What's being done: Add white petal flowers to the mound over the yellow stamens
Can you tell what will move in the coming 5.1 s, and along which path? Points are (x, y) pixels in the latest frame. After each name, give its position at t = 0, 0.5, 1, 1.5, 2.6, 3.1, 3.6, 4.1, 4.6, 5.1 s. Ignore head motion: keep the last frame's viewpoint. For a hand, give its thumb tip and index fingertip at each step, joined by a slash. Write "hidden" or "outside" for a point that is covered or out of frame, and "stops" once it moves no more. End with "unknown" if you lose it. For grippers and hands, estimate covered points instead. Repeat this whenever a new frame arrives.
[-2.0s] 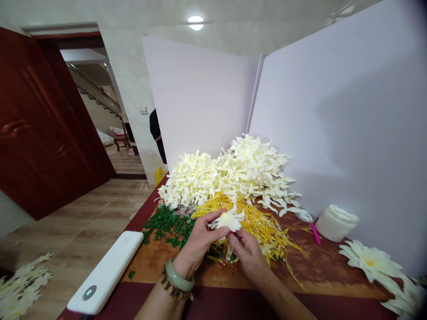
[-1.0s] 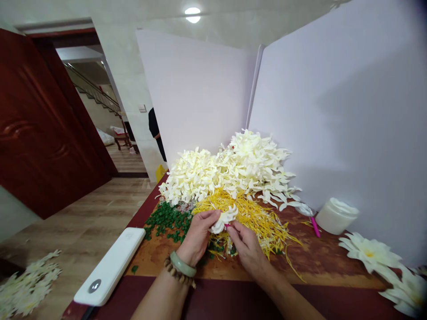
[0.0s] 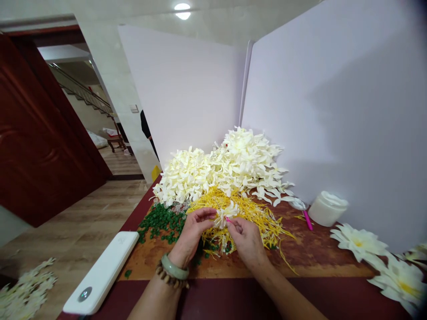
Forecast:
left hand: (216, 223)/(217, 212) (218, 216)/(219, 214) (219, 218)/(219, 210) (219, 216)/(218, 214) (218, 215)/(218, 218) (218, 216)/(219, 219) (220, 217)/(221, 219) (220, 216)/(223, 220) (224, 221)/(228, 218) (222, 217)/(221, 210)
right hand: (228, 221)/(230, 234) (224, 224)/(228, 238) (226, 222)/(222, 234) (225, 222)/(221, 235) (227, 223)/(222, 217) (227, 223)/(226, 208) (225, 226)/(222, 214) (229, 221)/(225, 218) (230, 221)/(226, 217) (230, 220)/(227, 207)

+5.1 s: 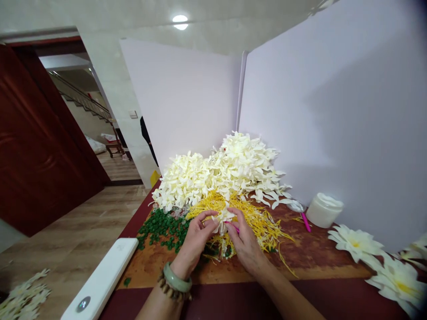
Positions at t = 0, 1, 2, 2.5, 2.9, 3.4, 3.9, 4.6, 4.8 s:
layered white fabric flower: (223, 219) (225, 222) (225, 225) (222, 224) (221, 227) (221, 227) (218, 229) stops
small green plastic calyx: hidden hidden hidden hidden hidden (166, 228) (180, 224) (200, 216) (201, 217)
left hand: (222, 221)/(220, 214) (221, 223)/(224, 219) (223, 222)/(229, 221) (174, 218)/(177, 222) (166, 236)/(167, 231) (168, 227)/(166, 235) (182, 223)/(180, 223) (199, 215)/(202, 213) (201, 217)/(205, 216)
right hand: (230, 223)/(227, 211) (228, 225)/(231, 202) (224, 225)/(224, 228) (224, 225)/(221, 222) (223, 227)/(219, 222) (222, 228)/(218, 223) (222, 229)/(215, 225) stops

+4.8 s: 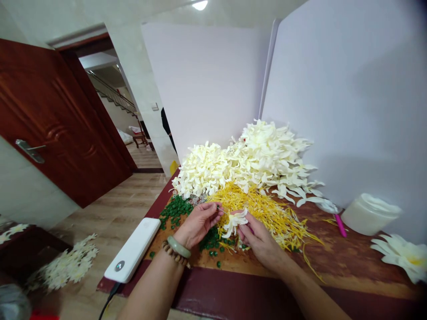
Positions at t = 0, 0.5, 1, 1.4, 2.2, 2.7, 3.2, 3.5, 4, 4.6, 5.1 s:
layered white fabric flower: (236, 221) (236, 220) (237, 218) (242, 210) (242, 209) (242, 209) (246, 206) (246, 207) (242, 211) (241, 217) (241, 220)
small green plastic calyx: (218, 207) (227, 209) (230, 213) hidden hidden hidden hidden hidden hidden hidden (237, 213)
left hand: (218, 207)/(222, 206) (227, 208)/(232, 206) (235, 212)/(239, 217) (232, 216)/(229, 207) (239, 212)/(238, 210) (238, 213)/(237, 215) (242, 214)/(239, 207) (240, 214)/(240, 213) (228, 205)/(230, 203) (237, 210)/(241, 212) (242, 218)/(246, 211)
right hand: (239, 223)/(231, 216) (241, 221)/(233, 213) (240, 220)/(233, 207) (246, 213)/(248, 214) (248, 213)/(249, 212) (249, 213)/(251, 213) (251, 212)/(251, 213) (252, 212)/(253, 212) (250, 212)/(247, 205) (245, 217)/(244, 200) (244, 223)/(239, 200)

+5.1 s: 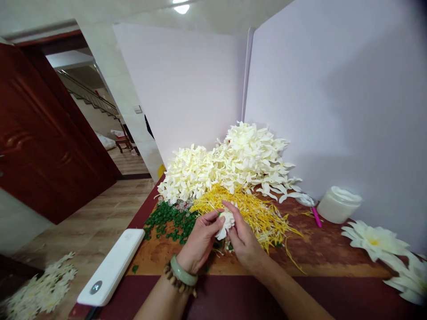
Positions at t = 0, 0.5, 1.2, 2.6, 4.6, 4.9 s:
layered white fabric flower: (225, 223) (214, 218) (219, 225) (208, 218) hidden outside
pink-handled needle tool: hidden (229, 227) (227, 232) (210, 230) outside (339, 292)
left hand: (226, 221)/(230, 214) (212, 213)/(215, 211) (215, 216)/(222, 211) (211, 212)/(215, 212) (209, 237)/(210, 240) (210, 253)/(211, 248)
right hand: (229, 226)/(224, 203) (225, 224)/(227, 205) (224, 229)/(219, 230) (215, 246)/(204, 238) outside/(424, 307) (358, 269)/(330, 262)

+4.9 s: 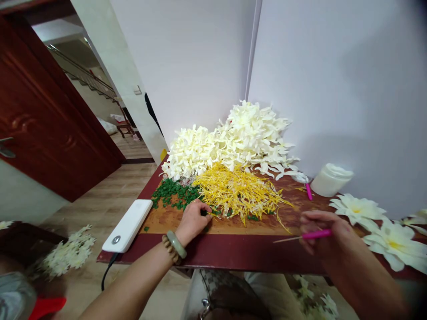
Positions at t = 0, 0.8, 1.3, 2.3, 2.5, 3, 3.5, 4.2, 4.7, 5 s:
pink-handled needle tool: (314, 235) (251, 184) (239, 178) (233, 187) (231, 189) (229, 191) (228, 192) (227, 193) (220, 192) (231, 189)
yellow stamen strand: (213, 214) (211, 194) (214, 188) (218, 189) (216, 188) (215, 189) (214, 189) (219, 193) (219, 195) (217, 187)
left hand: (210, 216)/(211, 213) (210, 193)/(209, 191) (210, 188)/(210, 186) (213, 190)/(215, 187) (212, 188)/(212, 185) (214, 188)/(211, 179) (215, 190)/(213, 186) (217, 192)/(219, 195) (219, 197)/(221, 201) (213, 187)/(213, 185)
right hand: (331, 217)/(310, 215) (249, 180)/(248, 185) (236, 175)/(234, 178) (229, 187)/(224, 189) (227, 190)/(220, 187) (227, 191)/(223, 191) (227, 192)/(223, 193) (229, 195)/(220, 192) (228, 197)/(219, 194) (227, 189)/(226, 190)

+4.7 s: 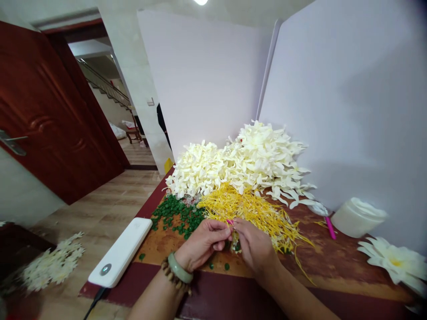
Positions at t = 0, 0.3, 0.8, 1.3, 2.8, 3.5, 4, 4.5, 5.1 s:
pink-handled needle tool: (230, 223) (244, 222) (238, 227) (269, 206) (255, 219) (258, 218) (249, 217) (251, 216) (254, 213)
yellow stamen strand: (230, 228) (228, 217) (228, 224) hidden hidden hidden hidden hidden hidden
small white petal piece: hidden hidden hidden hidden (230, 201) (253, 214) (248, 217) (255, 212) (251, 212)
small white petal piece: hidden hidden hidden hidden hidden hidden hidden (205, 185) (213, 192)
left hand: (230, 232)/(232, 237) (222, 217)/(222, 214) (230, 221)/(228, 221) (239, 199)/(239, 197) (237, 202)/(235, 197) (257, 220)/(256, 207) (249, 215)/(249, 216) (207, 187)/(205, 182) (218, 190)/(214, 188)
right hand: (240, 231)/(230, 226) (239, 222)/(238, 221) (237, 229)/(234, 229) (266, 205)/(258, 194) (252, 217)/(241, 213) (254, 215)/(248, 200) (249, 215)/(240, 207) (251, 210)/(248, 206) (251, 215)/(245, 206)

